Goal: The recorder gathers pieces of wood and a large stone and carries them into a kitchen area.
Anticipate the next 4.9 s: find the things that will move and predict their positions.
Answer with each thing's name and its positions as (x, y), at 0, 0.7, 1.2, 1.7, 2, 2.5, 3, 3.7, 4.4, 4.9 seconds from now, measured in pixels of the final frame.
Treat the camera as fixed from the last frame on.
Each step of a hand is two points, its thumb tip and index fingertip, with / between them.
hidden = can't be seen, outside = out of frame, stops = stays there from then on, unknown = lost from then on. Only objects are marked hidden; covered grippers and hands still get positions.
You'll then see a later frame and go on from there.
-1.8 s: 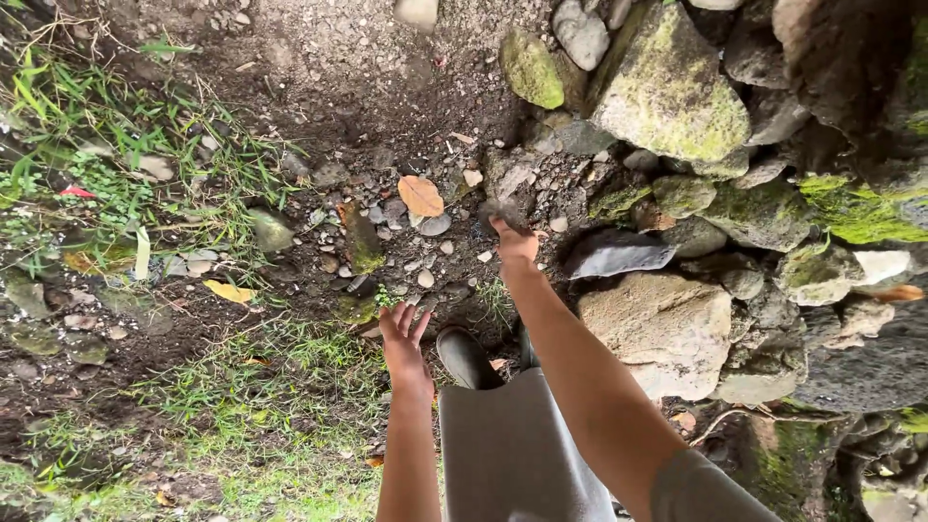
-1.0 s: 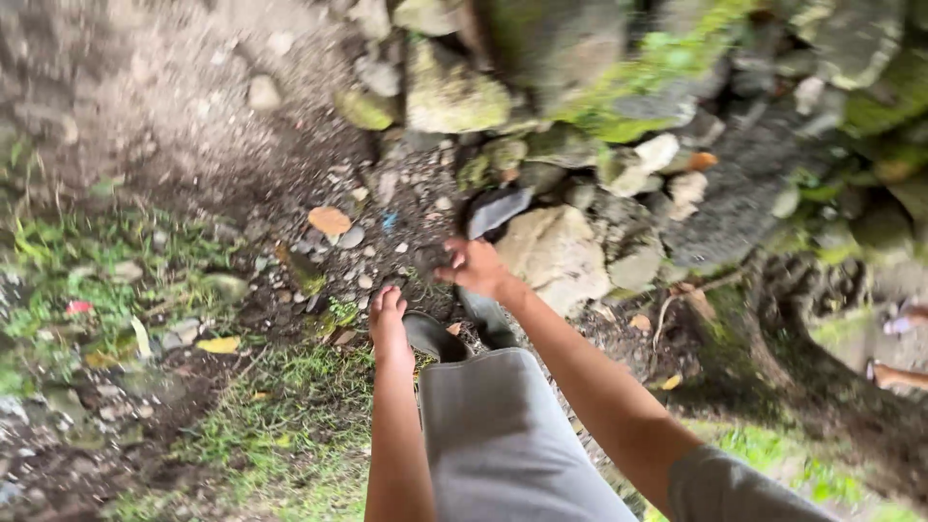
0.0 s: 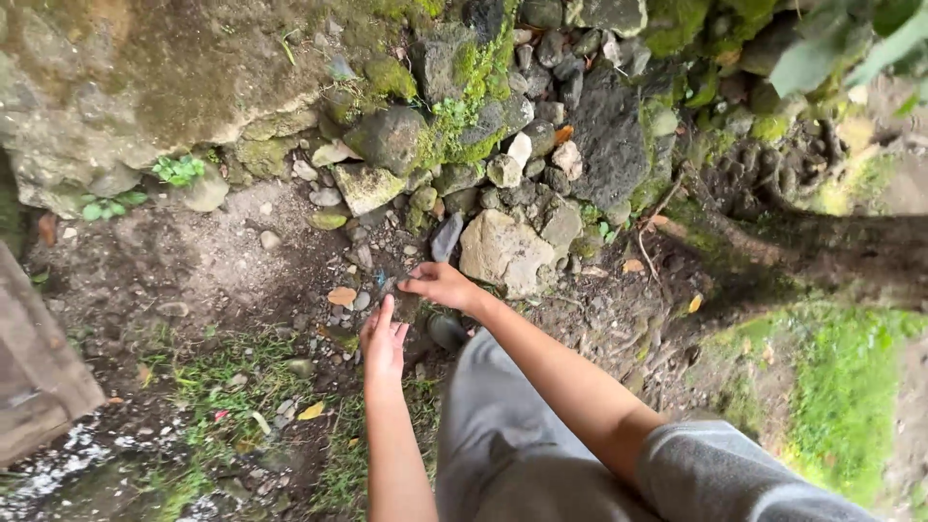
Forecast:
small dark gray stone: (405, 302) (386, 329) (415, 326) (495, 304) (554, 296) (592, 284) (575, 258) (588, 167) (525, 204) (545, 174)
white angular stone: (519, 151) (519, 151) (519, 151) (519, 151) (519, 151) (519, 151) (519, 151) (519, 151) (519, 142) (569, 119)
left hand: (387, 301)/(387, 307) (371, 323)/(376, 321) (402, 323)/(403, 318) (486, 302)/(482, 297) (542, 298)/(538, 298) (582, 286)/(576, 290) (563, 256)/(561, 256) (574, 165)/(567, 173) (518, 201)/(513, 206) (536, 171)/(534, 179)
right hand: (402, 286)/(409, 285) (394, 308)/(401, 316) (432, 297)/(438, 310) (516, 282)/(502, 283) (589, 274)/(572, 279) (616, 269)/(603, 273) (593, 247)/(591, 252) (609, 152)/(599, 157) (519, 144)/(522, 129) (582, 114)/(580, 114)

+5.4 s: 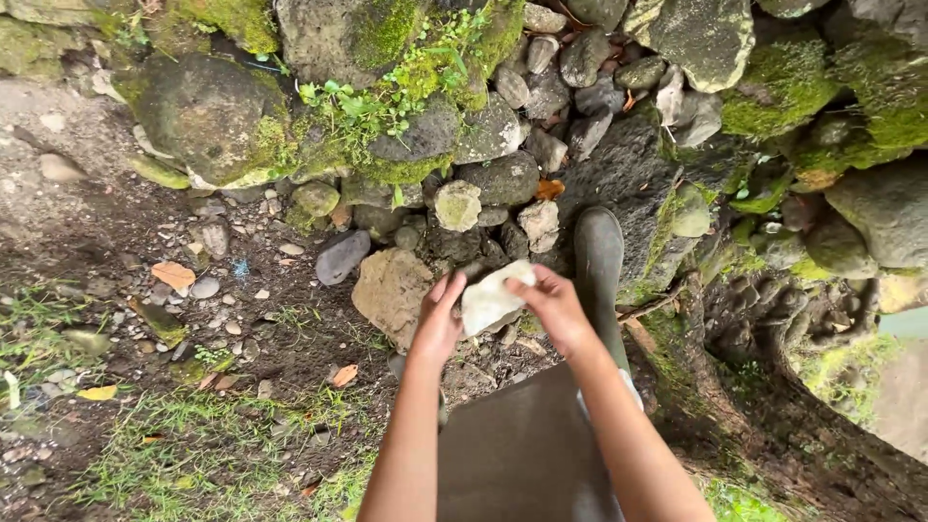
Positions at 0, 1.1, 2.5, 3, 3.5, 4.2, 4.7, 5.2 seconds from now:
white angular stone: (496, 296) (509, 274) (485, 237) (431, 281) (397, 302) (382, 331) (370, 376) (387, 447)
left hand: (456, 273)/(468, 269) (519, 277)/(494, 259) (491, 235)/(471, 232) (432, 287)/(424, 271) (396, 305)/(387, 293) (380, 339)/(375, 320) (342, 384)/(356, 359) (357, 411)/(381, 387)
right hand: (510, 284)/(507, 273) (567, 250)/(553, 242) (596, 187)/(595, 175) (490, 244)/(500, 232) (437, 233)/(482, 213) (429, 293)/(432, 285) (357, 372)/(368, 350) (386, 438)/(382, 407)

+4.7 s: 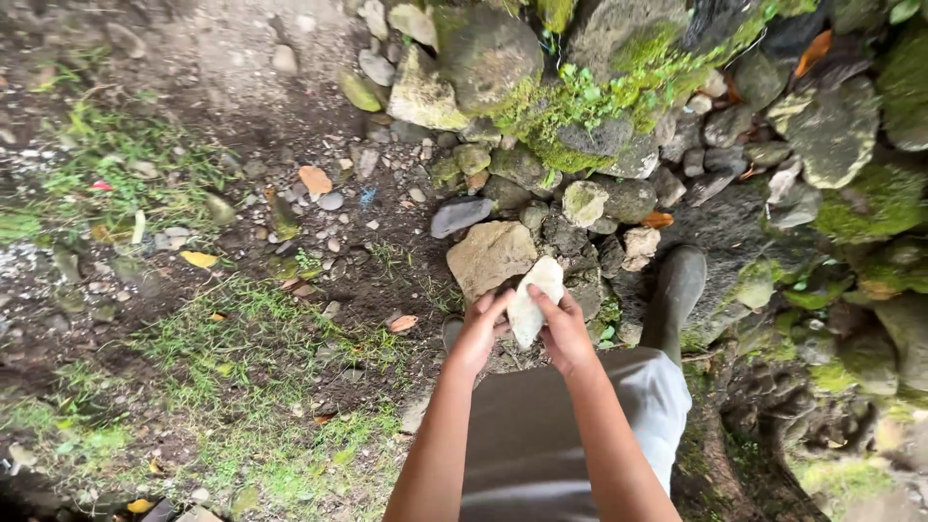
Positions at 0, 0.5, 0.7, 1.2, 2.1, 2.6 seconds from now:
white angular stone: (535, 299) (621, 325) (761, 274) hidden hidden hidden
left hand: (515, 296)/(514, 285) (570, 304)/(578, 298) (670, 247)/(670, 253) outside unknown
right hand: (534, 289)/(533, 279) (634, 313)/(621, 297) (789, 256)/(754, 246) unknown

